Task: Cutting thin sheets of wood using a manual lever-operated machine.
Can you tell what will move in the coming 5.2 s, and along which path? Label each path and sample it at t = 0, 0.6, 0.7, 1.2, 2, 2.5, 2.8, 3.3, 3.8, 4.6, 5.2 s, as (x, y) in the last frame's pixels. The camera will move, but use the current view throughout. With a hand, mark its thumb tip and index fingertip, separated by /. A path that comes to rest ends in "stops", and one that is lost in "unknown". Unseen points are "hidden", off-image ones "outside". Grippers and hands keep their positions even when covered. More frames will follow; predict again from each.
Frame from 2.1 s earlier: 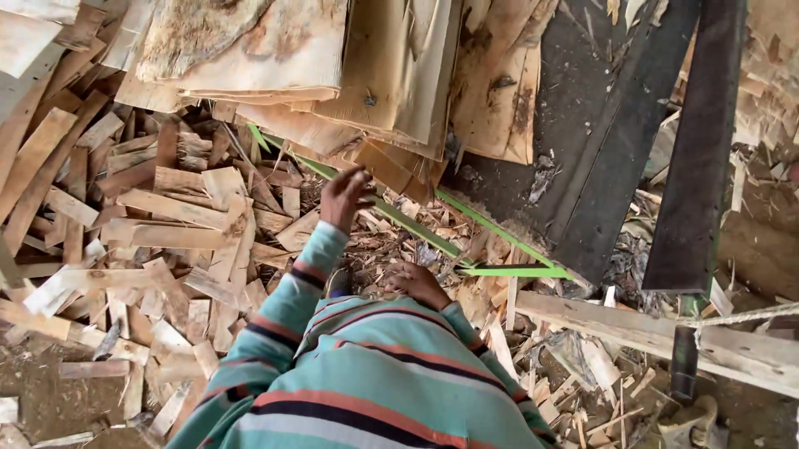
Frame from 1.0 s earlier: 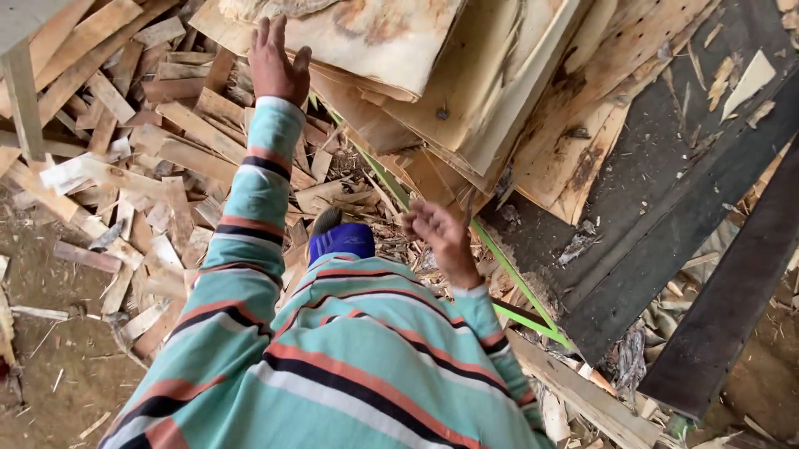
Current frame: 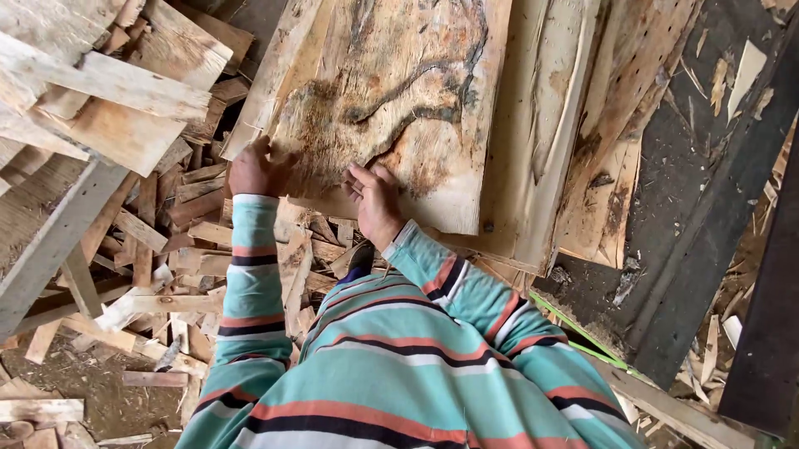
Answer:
large bark-stained wood veneer sheet: (362, 87) (364, 85) (362, 86) (403, 111) (643, 268) (608, 247) (607, 252) (593, 258) (627, 280) (619, 289) (619, 289)
smaller tan wood veneer piece: hidden hidden hidden hidden hidden hidden hidden hidden (681, 326) (683, 322) (671, 301)
green cutter lever with steel blade and black handle: (768, 318) (768, 318) (768, 318) (768, 318) (768, 318) (768, 318) (768, 318) (768, 318) (768, 318) outside outside
left hand: (300, 151)/(275, 150) (256, 112)/(263, 103) (251, 95)/(276, 83) (390, 77)/(406, 77) (707, 178)/(719, 181) (550, 206)/(574, 217) (565, 235)/(583, 216) (578, 255)/(598, 208) (618, 300)/(644, 266) (648, 320)/(645, 309) (658, 284)/(644, 267)
right hand: (355, 166)/(360, 169) (364, 134)/(360, 141) (363, 131)/(358, 136) (411, 200)/(405, 174) (663, 309)/(649, 296) (602, 330)/(597, 342) (593, 284)/(637, 265) (607, 286)/(623, 268) (669, 390)/(662, 392) outside outside

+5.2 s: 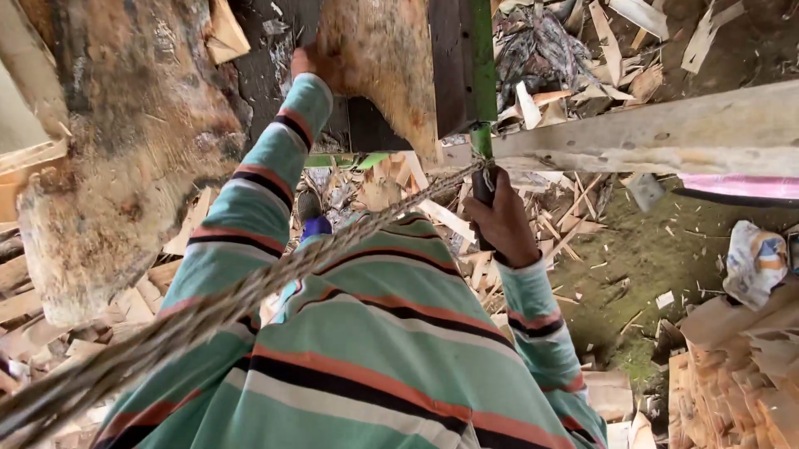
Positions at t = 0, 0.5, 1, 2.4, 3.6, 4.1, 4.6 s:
smaller tan wood veneer piece: (381, 60) (370, 66) (318, 36) (376, 78) (350, 71) (262, 70) (246, 39)
green cutter lever with steel blade and black handle: hidden (432, 53) outside (431, 45) (459, 74) (290, 58) (372, 6)
left hand: (343, 56)/(323, 50) (333, 60)/(314, 57) (366, 63)/(322, 20) (348, 74)/(342, 39) (324, 61)/(320, 44) (184, 54)/(197, 47) (180, 36)/(188, 28)
right hand: (468, 197)/(482, 180) (422, 202)/(437, 190) (444, 194)/(459, 187) (434, 197)/(447, 192) (437, 198)/(454, 189) (443, 192)/(458, 181) (486, 189)/(499, 176)

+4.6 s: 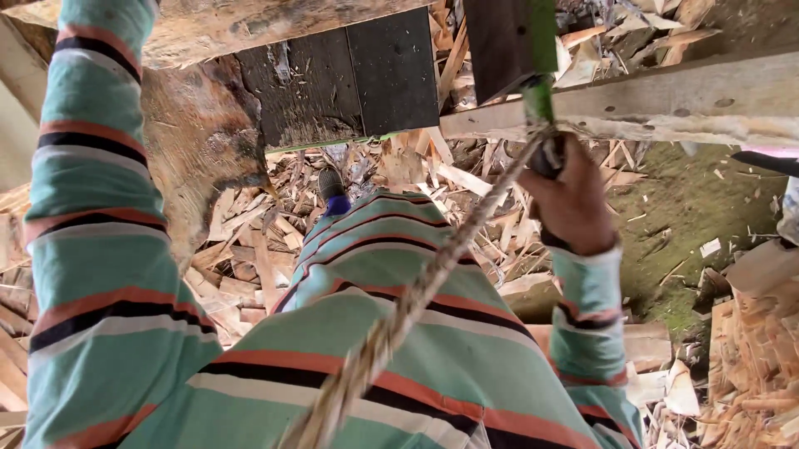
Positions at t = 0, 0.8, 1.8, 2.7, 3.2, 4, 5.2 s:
large bark-stained wood veneer sheet: (194, 143) (194, 143) (194, 143) (194, 143) (42, 176) outside (239, 104)
smaller tan wood veneer piece: (250, 25) (322, 34) (275, 44) hidden hidden hidden hidden
green cutter lever with steel blade and black handle: (518, 56) (484, 82) (453, 84) outside (467, 19) (459, 18) (459, 27)
left hand: (181, 27)/(189, 17) (304, 44)/(294, 26) (315, 45)/(315, 44) unknown
right hand: (516, 174)/(529, 160) (480, 184)/(498, 185) (450, 191)/(460, 178) (469, 188)/(480, 189) (471, 192)/(485, 191) (461, 187)/(491, 186) (467, 195)/(489, 186)

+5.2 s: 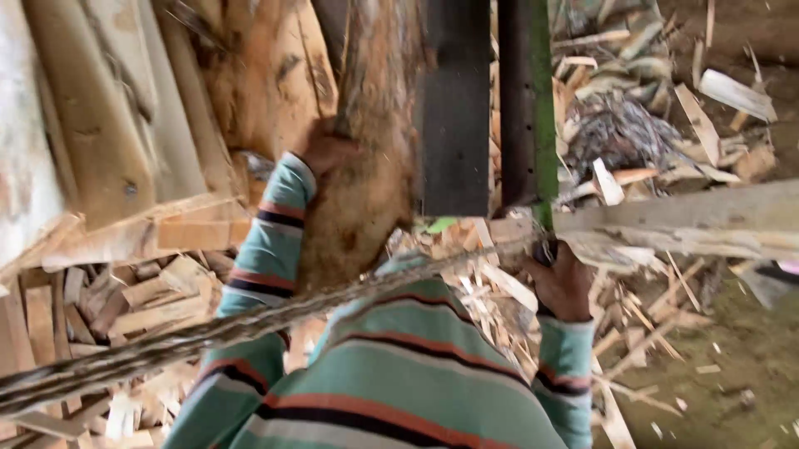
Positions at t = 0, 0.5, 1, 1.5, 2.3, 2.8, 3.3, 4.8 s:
large bark-stained wood veneer sheet: (368, 143) (422, 133) (424, 148) (429, 151) (438, 154) (436, 160) (434, 156) (399, 146)
green cutter lever with steel blade and black handle: (528, 118) (537, 132) (534, 125) (549, 125) (550, 133) (547, 146) (512, 155) (530, 109)
left hand: (361, 144)/(361, 126) (369, 124)/(372, 120) (399, 179)/(395, 138) (405, 173)/(397, 141) (414, 157)/(398, 132) (415, 157)/(405, 132) (416, 155)/(400, 133) (378, 108)/(384, 82)
right hand: (522, 255)/(542, 251) (525, 258)/(539, 256) (524, 256)/(535, 237) (544, 251)/(554, 231) (541, 254)/(551, 241) (536, 249)/(548, 245) (497, 260)/(510, 247) (511, 263)/(525, 260)

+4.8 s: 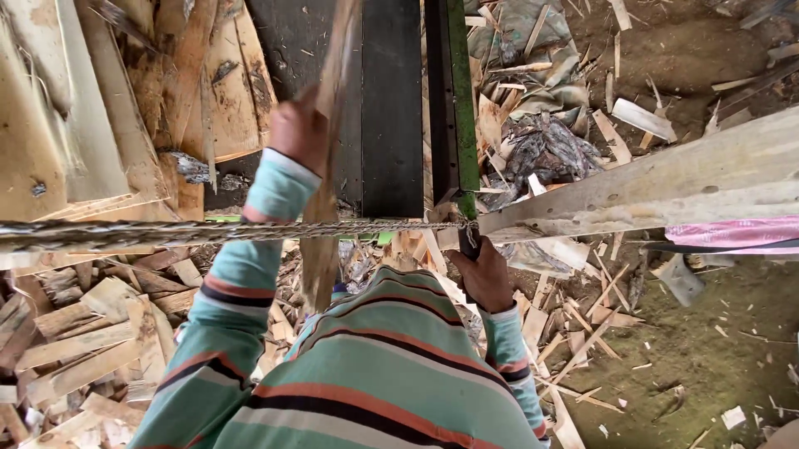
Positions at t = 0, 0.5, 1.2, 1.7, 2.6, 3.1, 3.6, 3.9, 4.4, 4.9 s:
large bark-stained wood veneer sheet: (327, 143) (367, 132) (375, 149) (387, 151) (389, 147) (389, 153) (390, 145) (380, 137) (369, 131) (355, 138)
green cutter lever with steel blade and black handle: (452, 112) (447, 120) (437, 122) (437, 121) (432, 122) (447, 122) (445, 142) (433, 115) (408, 91) (408, 91)
left hand: (313, 115)/(318, 91) (319, 140)/(317, 120) (336, 168)/(333, 127) (351, 189)/(344, 157) (345, 141)/(342, 118) (345, 139)/(341, 114) (349, 124)/(350, 114) (355, 123)/(355, 122) (345, 145)/(343, 136) (327, 121)/(325, 108)
right hand: (450, 254)/(463, 252) (450, 243)/(463, 243) (455, 242)/(462, 238) (455, 242)/(462, 237) (448, 244)/(458, 237) (458, 239)/(470, 236) (448, 247)/(460, 245) (479, 226)/(502, 210) (628, 302)/(637, 271) (507, 233)/(517, 212)

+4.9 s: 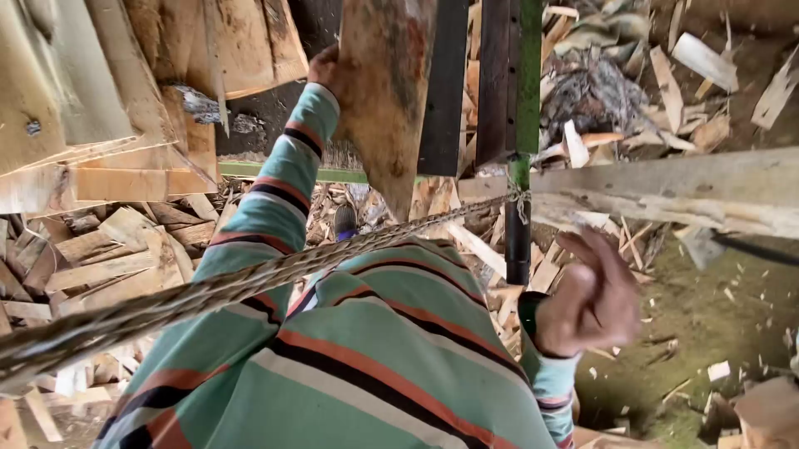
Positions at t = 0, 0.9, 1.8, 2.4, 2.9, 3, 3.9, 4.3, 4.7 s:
large bark-stained wood veneer sheet: (387, 87) (294, 51) (283, 75) (288, 68) (272, 39) (270, 32) (247, 45) (320, 73) (175, 55)
green cutter lever with steel blade and black handle: (511, 106) (515, 129) (497, 137) (507, 136) (505, 109) (502, 101) (512, 89) (516, 102) (510, 104)
left hand: (355, 64)/(353, 48) (278, 61)/(296, 69) (293, 87)/(290, 90) (285, 86)/(305, 83) (288, 76)/(274, 82) (295, 72)/(280, 60) (217, 71)/(220, 46) (284, 122)/(294, 100) (175, 99)/(197, 80)
right hand: (590, 267)/(605, 238) (506, 238)/(519, 228) (490, 233)/(502, 222) (501, 230)/(526, 218) (492, 245)/(507, 240) (493, 248)/(498, 239) (493, 253)/(509, 257) stops

